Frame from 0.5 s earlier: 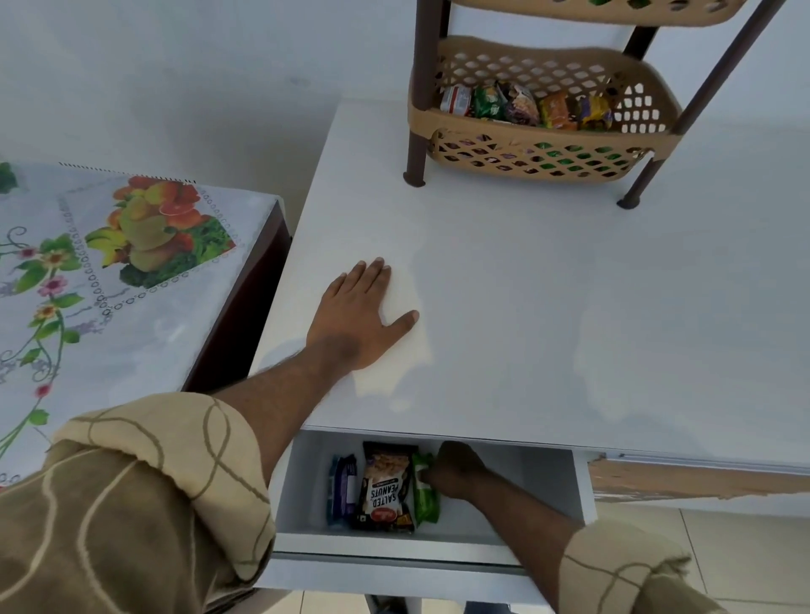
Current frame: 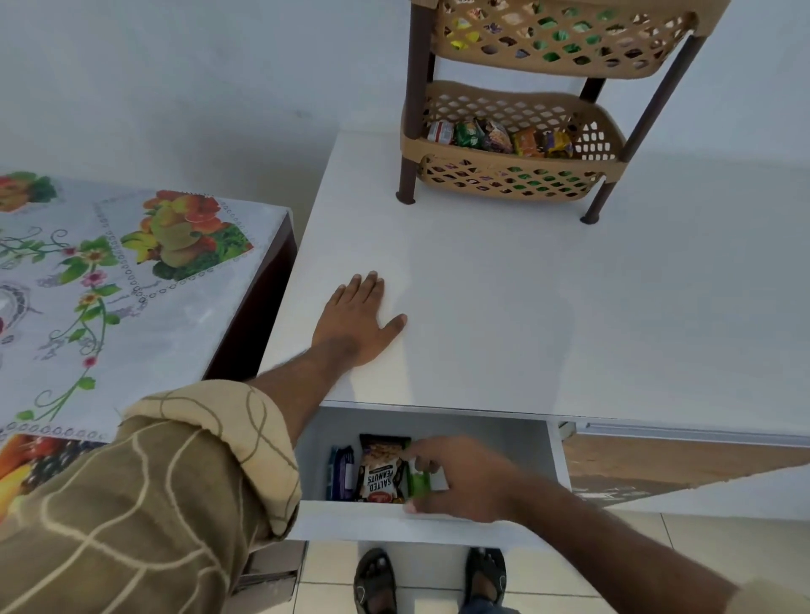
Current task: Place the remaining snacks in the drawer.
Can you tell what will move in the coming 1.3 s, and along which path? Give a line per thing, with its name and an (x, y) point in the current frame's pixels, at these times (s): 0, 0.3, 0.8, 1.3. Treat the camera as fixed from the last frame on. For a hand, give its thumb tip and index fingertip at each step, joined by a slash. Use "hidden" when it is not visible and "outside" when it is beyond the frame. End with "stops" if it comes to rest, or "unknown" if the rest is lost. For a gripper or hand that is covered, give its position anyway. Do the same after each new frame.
white drawer: (424, 484) (423, 487) (429, 468) (423, 441)
right hand: (404, 501)/(400, 447) (417, 550)/(391, 467) (411, 495)/(416, 391) (423, 432)/(425, 360)

